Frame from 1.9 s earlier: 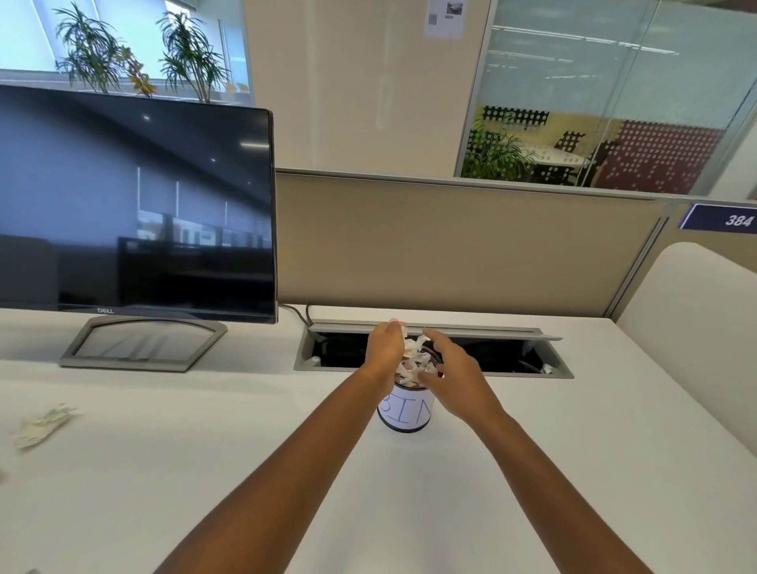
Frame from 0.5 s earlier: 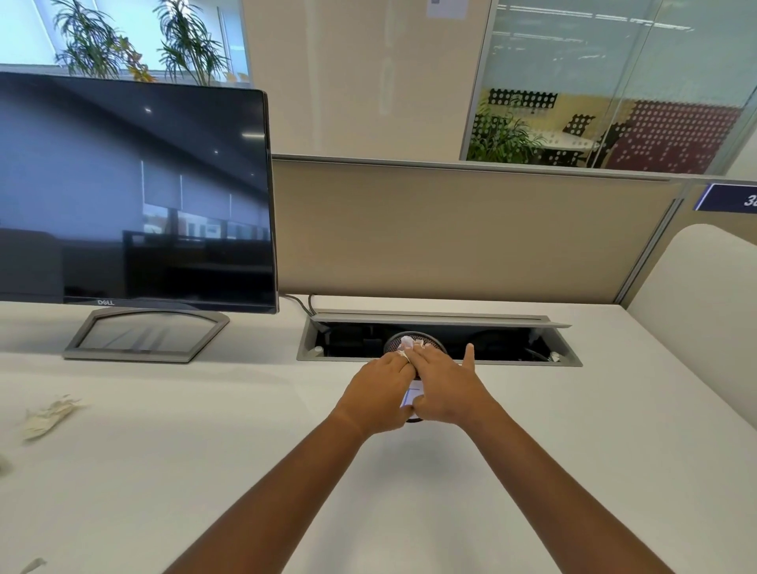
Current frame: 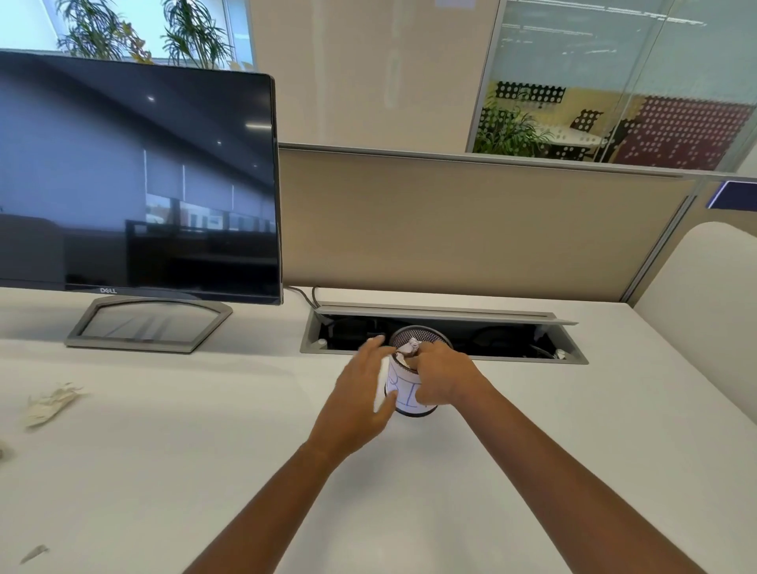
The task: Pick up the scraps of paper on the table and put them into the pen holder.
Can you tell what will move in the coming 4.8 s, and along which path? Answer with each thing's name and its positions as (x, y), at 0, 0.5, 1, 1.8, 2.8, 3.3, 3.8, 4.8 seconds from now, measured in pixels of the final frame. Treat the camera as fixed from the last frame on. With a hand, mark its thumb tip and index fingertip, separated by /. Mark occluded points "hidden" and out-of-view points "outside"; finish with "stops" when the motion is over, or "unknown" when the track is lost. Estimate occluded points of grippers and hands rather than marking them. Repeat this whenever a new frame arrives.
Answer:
crumpled cream paper scrap: (51, 405) (51, 405) (51, 405) (51, 405) (51, 405) (42, 425) (187, 425) (437, 332)
twisted cream paper scrap: hidden outside outside outside outside (7, 444) (14, 451) (408, 325)
left hand: (398, 385)/(393, 339) (358, 398)/(359, 367) (363, 435)/(366, 398) outside (8, 439)/outside outside/(20, 426) (16, 447)/(35, 442) (408, 326)/(413, 315)
right hand: (415, 391)/(406, 357) (432, 385)/(408, 345) (440, 429)/(419, 374) (215, 545)/(225, 488) (63, 405)/(54, 404) (38, 430)/(39, 416) (189, 431)/(184, 422) (440, 335)/(442, 315)

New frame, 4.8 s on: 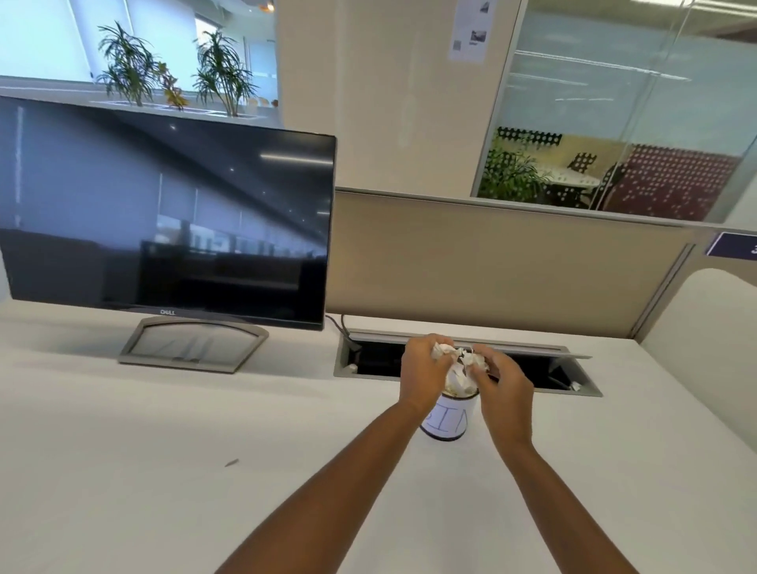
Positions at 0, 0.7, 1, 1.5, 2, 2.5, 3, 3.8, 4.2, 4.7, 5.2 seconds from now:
left hand: (445, 354)/(449, 345) (451, 347)/(440, 330) (451, 363)/(449, 334) (448, 379)/(446, 359) (432, 528)/(405, 475) (367, 520)/(364, 473) (253, 526)/(265, 477) outside outside outside outside
right hand: (475, 364)/(475, 346) (457, 400)/(447, 358) (436, 413)/(430, 373) (424, 409)/(430, 377) (437, 413)/(431, 373) (461, 398)/(443, 369) (320, 515)/(298, 487) (211, 464)/(199, 458) (50, 493)/(26, 491) outside outside

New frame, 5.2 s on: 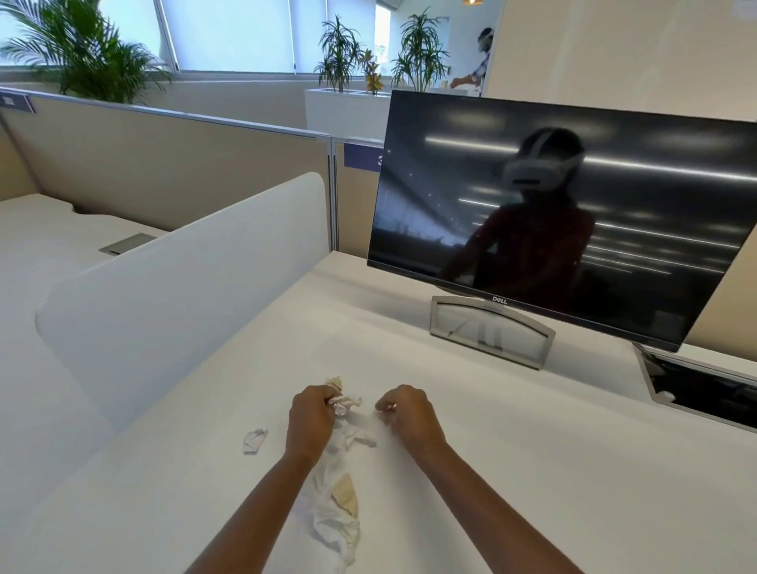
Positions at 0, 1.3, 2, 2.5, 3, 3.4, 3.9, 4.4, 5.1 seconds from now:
bunch of crumpled white tissue scraps: (343, 405) (478, 466) (481, 502) (538, 505) outside outside outside outside outside
small brownish paper scrap: (335, 383) (335, 383) (372, 390) (400, 394) (646, 437) outside outside hidden hidden
left hand: (326, 409)/(341, 404) (464, 454)/(474, 398) (334, 393)/(350, 365) (397, 401)/(407, 385) (682, 449)/(684, 428) outside outside outside outside
right hand: (392, 410)/(380, 405) (471, 458)/(462, 437) (484, 487)/(480, 470) (545, 488)/(544, 470) outside outside outside outside outside

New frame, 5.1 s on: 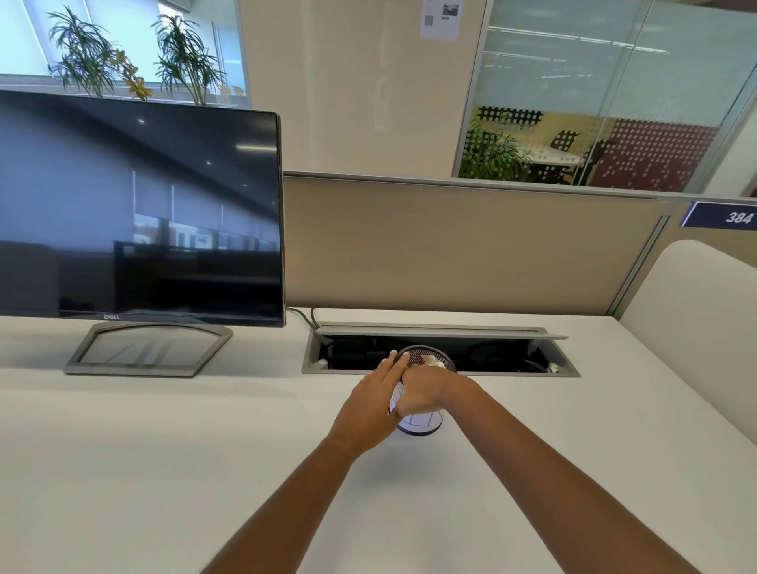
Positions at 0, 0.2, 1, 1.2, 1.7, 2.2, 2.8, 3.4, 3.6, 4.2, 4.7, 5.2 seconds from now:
left hand: (413, 398)/(404, 350) (415, 388)/(403, 347) (425, 407)/(424, 363) (428, 401)/(426, 365) (408, 487)/(407, 425) outside outside outside outside outside outside outside
right hand: (395, 409)/(399, 389) (397, 401)/(405, 389) (413, 410)/(419, 365) (420, 404)/(415, 369) (422, 438)/(409, 405) outside/(201, 527) outside outside outside outside outside outside

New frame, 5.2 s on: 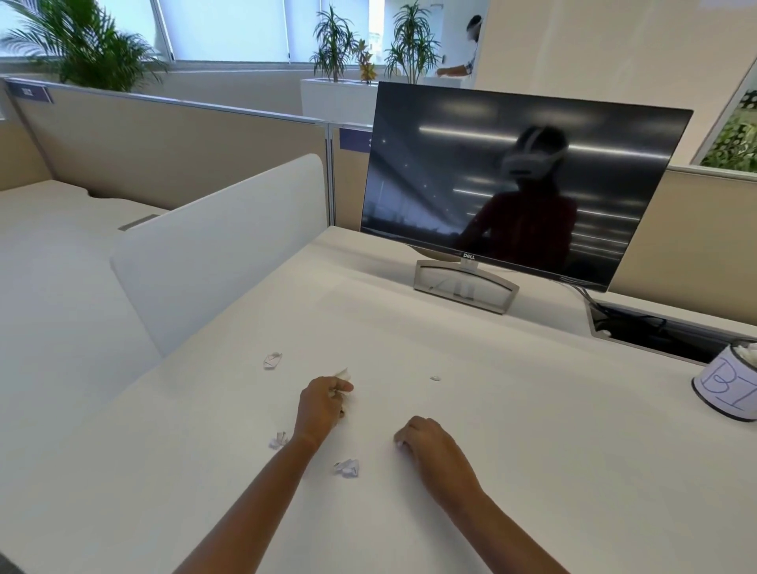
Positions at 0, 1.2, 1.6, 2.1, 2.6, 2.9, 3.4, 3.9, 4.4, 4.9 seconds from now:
white and tan crumpled paper: (343, 380) (710, 354) outside outside outside outside (755, 359) outside stops
crumpled white paper scrap: (400, 444) outside outside hidden hidden hidden hidden hidden hidden hidden
left hand: (325, 398)/(346, 392) (692, 364)/(709, 364) (754, 339)/outside outside outside outside/(737, 311) (724, 357)/(711, 328) (717, 357)/(707, 336) (721, 354)/(709, 336) (737, 349)/(715, 334)
right hand: (409, 438)/(395, 435) outside outside outside outside/(751, 335) (747, 393)/(738, 342) (737, 387)/(729, 352) outside outside/(751, 369) outside

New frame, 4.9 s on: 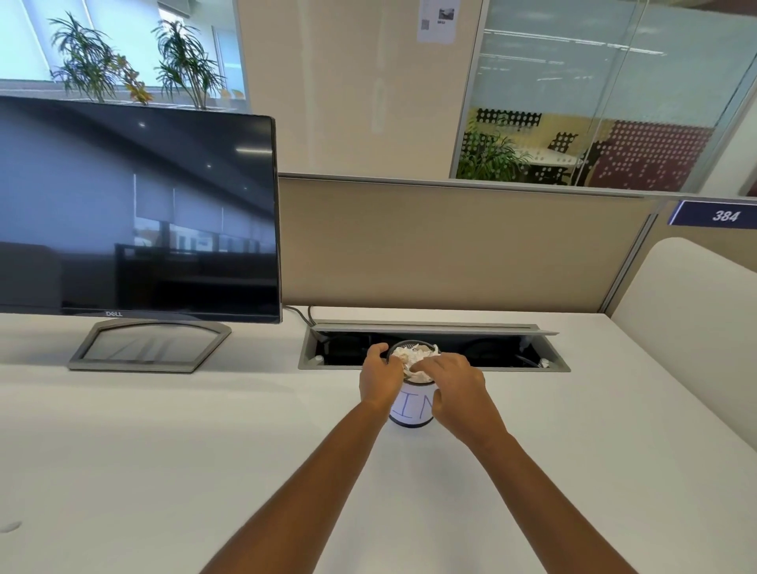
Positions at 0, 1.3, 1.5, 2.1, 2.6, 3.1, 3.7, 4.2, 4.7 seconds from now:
bunch of small white paper scraps: hidden outside outside outside outside outside outside outside (264, 439)
small grey-white paper scraps: hidden outside outside outside outside outside outside (134, 497) (370, 427)
left hand: (392, 357)/(383, 342) outside/(93, 544) outside outside outside outside outside outside (266, 426)/(271, 426)
right hand: (432, 384)/(415, 353) outside outside outside outside outside outside (132, 503)/(123, 523) (375, 435)/(372, 431)

